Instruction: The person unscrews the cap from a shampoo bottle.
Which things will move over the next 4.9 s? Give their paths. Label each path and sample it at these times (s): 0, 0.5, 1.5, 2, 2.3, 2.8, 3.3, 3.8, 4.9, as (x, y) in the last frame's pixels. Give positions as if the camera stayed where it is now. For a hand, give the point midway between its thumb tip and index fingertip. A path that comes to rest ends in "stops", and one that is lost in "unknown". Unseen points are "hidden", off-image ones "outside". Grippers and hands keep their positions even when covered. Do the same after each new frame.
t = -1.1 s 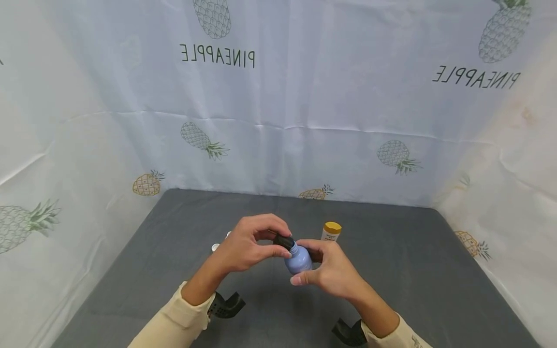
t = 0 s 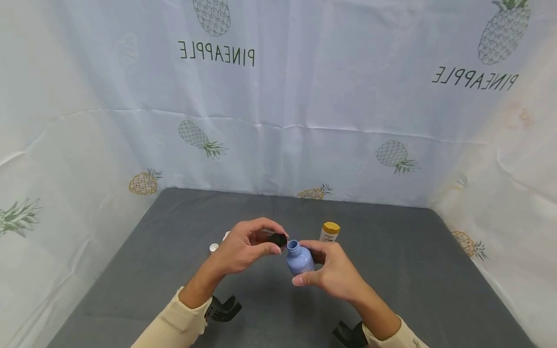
blue bottle: (299, 261) (298, 261) (294, 261) (293, 257) (293, 253) (293, 249) (292, 247) stops
right hand: (291, 266) (290, 266) (287, 264) (288, 259) (287, 256) (289, 252) (288, 248) stops

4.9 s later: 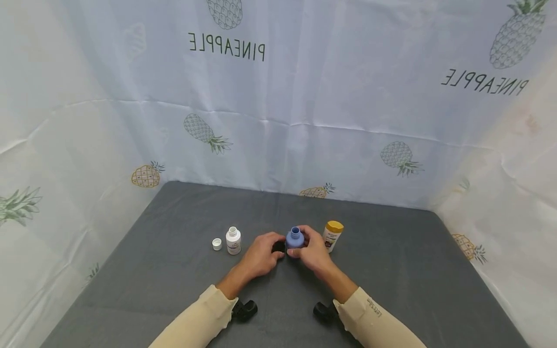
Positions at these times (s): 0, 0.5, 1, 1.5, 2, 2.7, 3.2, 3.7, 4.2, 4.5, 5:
blue bottle: (295, 242) (296, 245) (307, 255) stops
white oval shampoo bottle: (331, 239) (331, 239) (331, 239) (331, 239) (331, 239) (331, 239) (332, 238) (335, 243) (341, 243) (346, 241) (348, 240)
yellow bottle cap: (335, 226) (335, 226) (335, 226) (335, 226) (335, 226) (335, 226) (336, 225) (338, 227) (343, 223) (348, 220) (350, 215)
left hand: (284, 249) (285, 249) (286, 245) (290, 239) (307, 237) (336, 235) (341, 226) (344, 227) (353, 226) (357, 223) (358, 218)
right hand: (290, 244) (290, 245) (296, 240) (306, 242) (329, 245) (346, 242) (332, 239) (332, 238) (334, 235) (337, 234) (340, 229)

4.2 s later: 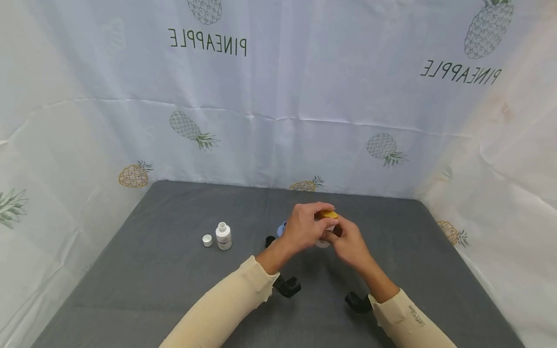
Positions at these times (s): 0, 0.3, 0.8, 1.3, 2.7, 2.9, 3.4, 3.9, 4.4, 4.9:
white oval shampoo bottle: (326, 233) (329, 230) (329, 228) (325, 231) (320, 218) (315, 225) (305, 243) stops
yellow bottle cap: (329, 215) (332, 211) (333, 205) (327, 204) (316, 199) (313, 203) (305, 221) stops
left hand: (338, 217) (341, 213) (340, 207) (335, 206) (325, 198) (323, 203) (312, 224) (318, 228) (315, 221) (314, 229)
right hand: (320, 227) (323, 225) (325, 220) (319, 223) (317, 221) (307, 223) (301, 243) stops

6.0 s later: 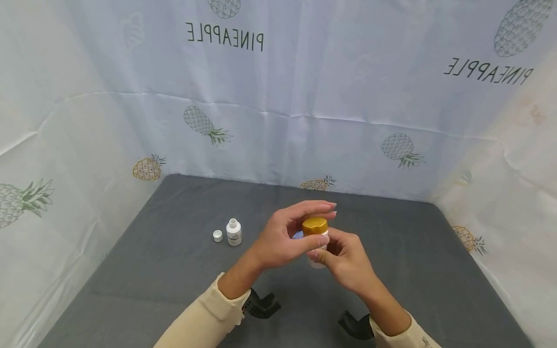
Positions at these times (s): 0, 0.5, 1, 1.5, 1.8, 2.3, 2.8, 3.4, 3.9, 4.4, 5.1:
left hand: (329, 226) (319, 233) (327, 238) (326, 232) (326, 233) (317, 236) (322, 235) (321, 233) (314, 224) (316, 234) (314, 241)

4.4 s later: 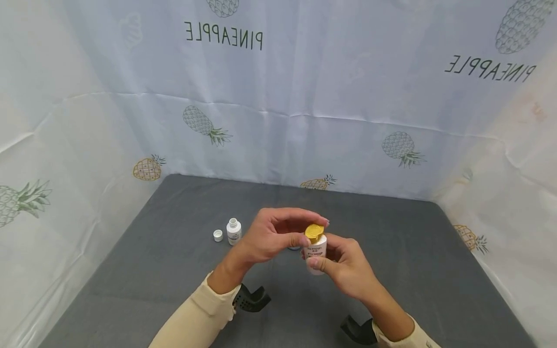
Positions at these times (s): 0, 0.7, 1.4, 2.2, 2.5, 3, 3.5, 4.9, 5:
white oval shampoo bottle: (316, 255) (315, 255) (318, 252) (320, 250) (322, 249) (325, 249) (328, 248) (345, 244) (347, 244)
yellow bottle cap: (314, 233) (312, 235) (315, 231) (321, 228) (321, 223) (311, 211) (307, 213) (324, 234) (325, 233)
left hand: (316, 234) (314, 241) (325, 236) (326, 239) (329, 234) (319, 222) (317, 221) (331, 238) (331, 237)
right hand: (306, 256) (305, 258) (309, 253) (311, 252) (312, 250) (317, 250) (319, 249) (339, 242) (341, 242)

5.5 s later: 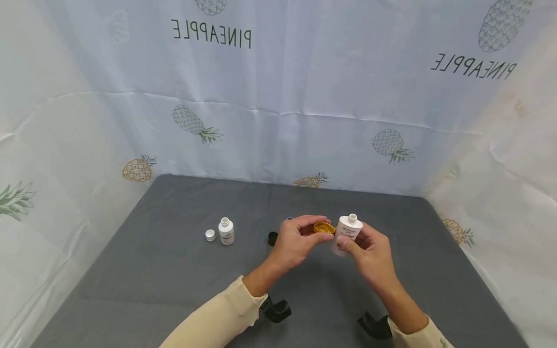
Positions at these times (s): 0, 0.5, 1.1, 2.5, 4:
yellow bottle cap: (325, 229) (328, 229) (330, 232) (329, 236) (332, 242)
left hand: (332, 231) (335, 229) (336, 234) (336, 238) (339, 244)
right hand: (340, 235) (348, 228) (349, 227) (347, 227) (348, 231)

